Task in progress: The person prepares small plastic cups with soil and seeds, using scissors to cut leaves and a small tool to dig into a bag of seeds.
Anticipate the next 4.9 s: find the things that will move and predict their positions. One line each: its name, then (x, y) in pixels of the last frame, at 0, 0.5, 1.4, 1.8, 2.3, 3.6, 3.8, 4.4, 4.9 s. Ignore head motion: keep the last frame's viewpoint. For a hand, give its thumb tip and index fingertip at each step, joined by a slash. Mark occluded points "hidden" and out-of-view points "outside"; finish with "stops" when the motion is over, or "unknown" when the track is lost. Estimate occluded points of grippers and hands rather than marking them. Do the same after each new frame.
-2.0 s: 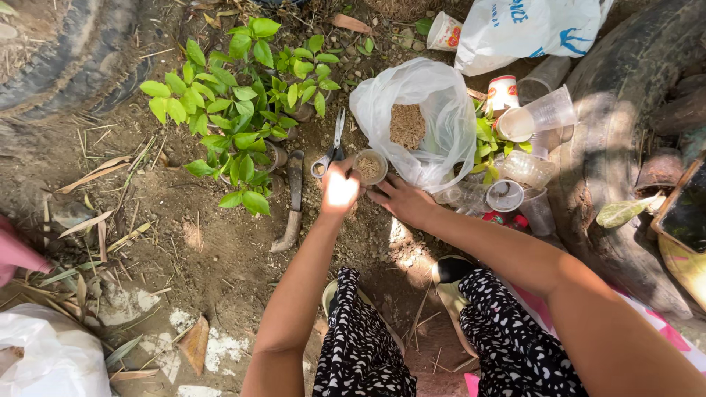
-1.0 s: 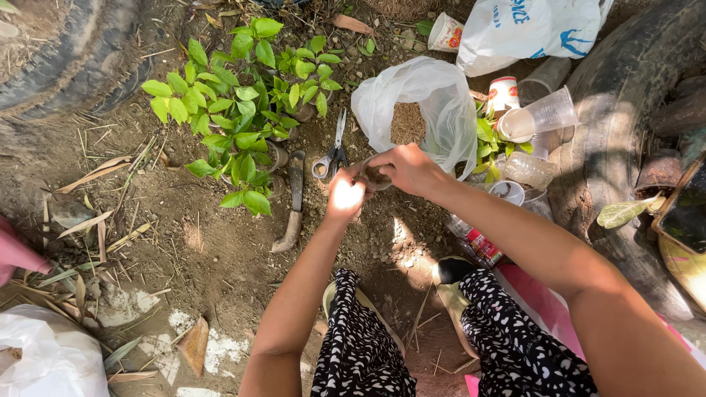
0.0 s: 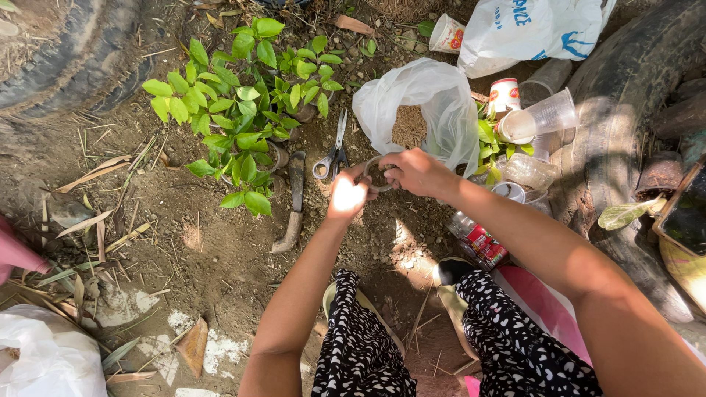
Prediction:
small clear plastic cup of soil: (379, 174) (380, 173) (398, 178) stops
left hand: (366, 179)/(376, 165) (367, 177)/(373, 164) (385, 216)/(382, 196) (375, 185)/(366, 187) (383, 141)/(393, 156) (369, 146)/(376, 157) (391, 148)/(398, 149) (396, 154)/(402, 151) (391, 163)/(388, 154)
right hand: (390, 153)/(371, 164) (381, 119)/(395, 74) (416, 175)/(403, 162) (413, 173)/(400, 168) (406, 175)/(395, 166) (411, 179)/(398, 167) (409, 178)/(397, 167) (400, 182)/(398, 167) (399, 183)/(396, 166)

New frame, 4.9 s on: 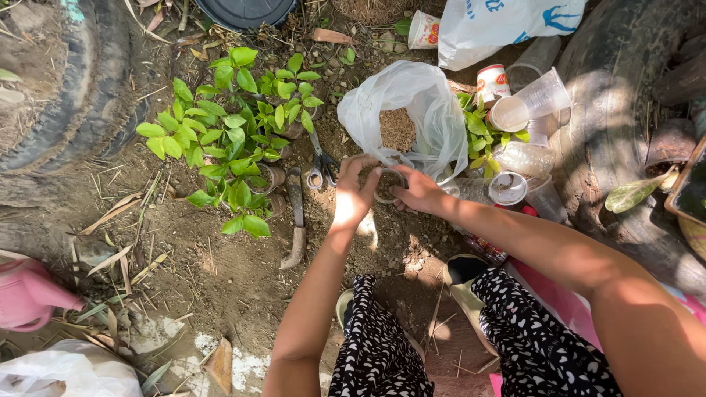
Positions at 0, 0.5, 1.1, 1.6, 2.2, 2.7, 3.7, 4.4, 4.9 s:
left hand: (376, 171)/(373, 163) (377, 184)/(374, 178) (376, 188)/(378, 180) (379, 187)/(376, 180) (373, 181)/(371, 173) stops
right hand: (391, 189)/(387, 171) (405, 151)/(386, 135) (396, 173)/(392, 152) (391, 189)/(390, 177) (408, 208)/(406, 198) (415, 210)/(404, 200) (380, 173)/(372, 166) (395, 181)/(385, 178) (385, 183)/(392, 193)

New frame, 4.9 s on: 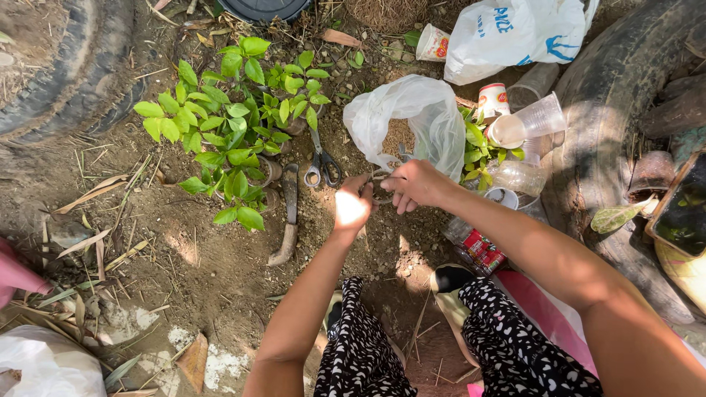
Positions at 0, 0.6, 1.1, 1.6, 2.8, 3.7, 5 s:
left hand: (369, 185)/(373, 176) (369, 186)/(371, 177) (361, 187)/(365, 177) (368, 191)/(368, 176) (371, 181)/(375, 169) (353, 200)/(357, 196) (373, 181)/(371, 173)
right hand: (387, 183)/(393, 193) (388, 134)/(388, 105) (397, 223)/(385, 204) (396, 205)/(390, 199) (388, 180)/(384, 173) (388, 183)/(383, 175) (385, 180)/(383, 179)

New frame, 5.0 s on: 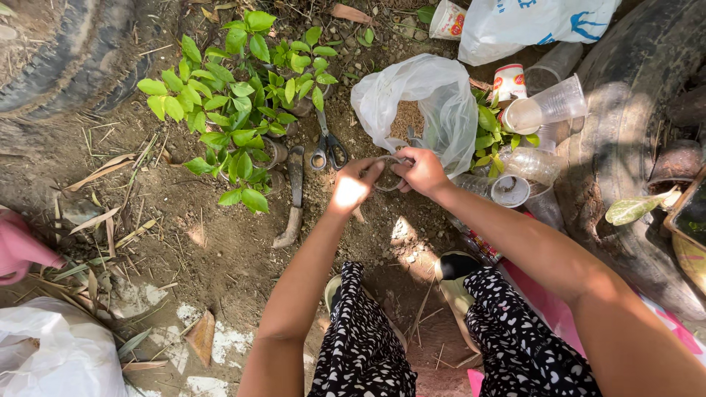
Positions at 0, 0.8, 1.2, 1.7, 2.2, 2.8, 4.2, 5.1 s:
translucent white plastic bag of seeds: (416, 110) (416, 110) (416, 110) (416, 110) (416, 110) (410, 117) (404, 108) (372, 102)
left hand: (380, 166)/(378, 157) (381, 183)/(384, 161) (386, 181)/(384, 160) (383, 168)/(384, 159) (376, 167)/(379, 162) (369, 161)/(371, 156) (380, 171)/(387, 161) (351, 136)/(341, 116)
right hand: (392, 166)/(390, 164) (395, 178)/(388, 159) (394, 176)/(388, 156) (395, 164)/(389, 160) (407, 162)/(401, 149) (434, 156)/(438, 138) (422, 147)/(413, 123) (468, 131)/(459, 126)

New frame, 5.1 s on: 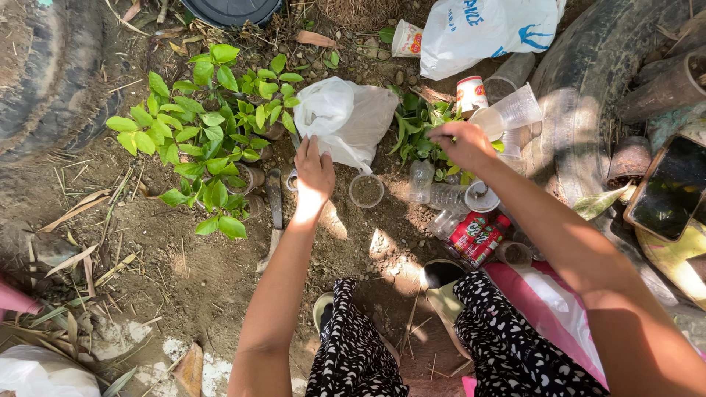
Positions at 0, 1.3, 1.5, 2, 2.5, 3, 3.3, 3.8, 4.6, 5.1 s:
small leafy plant cutting: (425, 141) (413, 149) (402, 156) (398, 152) (356, 137) (360, 139) (361, 139) (368, 153) (390, 164) (394, 167)
left hand: (326, 154)/(314, 136) (350, 176)/(355, 167) (379, 178)/(388, 175) (404, 190)/(405, 185) (375, 173)/(373, 172) (380, 179)/(380, 176) (381, 179)/(378, 179) (359, 190)/(358, 186) (363, 194)/(363, 187) (365, 191)/(365, 186)
right hand: (438, 141)/(429, 137) (427, 152)/(427, 145) (420, 159)/(417, 149) (416, 159)/(407, 148) (406, 172)/(406, 168) (397, 187)/(394, 180) (394, 189)/(392, 180) (385, 192)/(386, 184) stops

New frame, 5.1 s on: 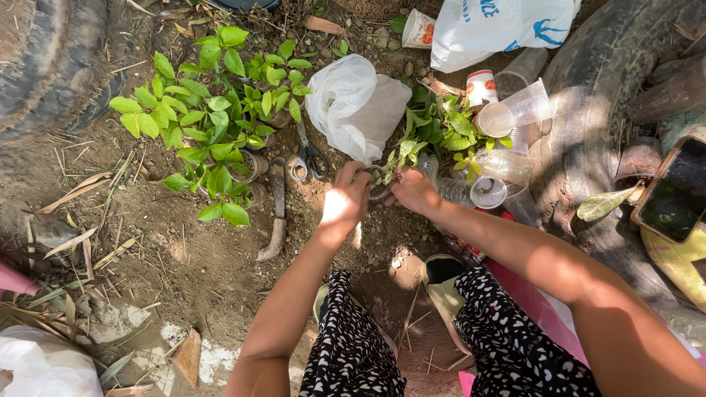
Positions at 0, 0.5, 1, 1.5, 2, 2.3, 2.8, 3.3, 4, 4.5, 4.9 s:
black-handled scissors: (306, 152) (306, 152) (306, 152) (306, 152) (306, 152) (306, 152) (306, 152) (303, 156) (315, 178) (380, 168) (396, 173)
small leafy plant cutting: (398, 161) (383, 150) (386, 153) (386, 153) (390, 154) (388, 153) (384, 134) (394, 159) (398, 166) (421, 136) (425, 135)
left hand: (369, 185)/(369, 179) (363, 184)/(362, 179) (366, 184)/(366, 180) (366, 186)/(367, 181) (367, 186)/(366, 182) (366, 185)/(365, 180) (363, 180)/(361, 173) (310, 170)/(296, 167) (305, 195)/(312, 198) (383, 206)/(370, 201) (384, 206)/(370, 203)
right hand: (390, 182)/(388, 183) (385, 182)/(382, 172) (382, 180)/(379, 179) (382, 180)/(379, 181) (384, 180)/(379, 180) (385, 181)/(381, 175) (390, 175)/(371, 161) (395, 160)/(394, 152) (406, 146)/(402, 142) (436, 123)/(431, 108) (430, 127)/(435, 106)

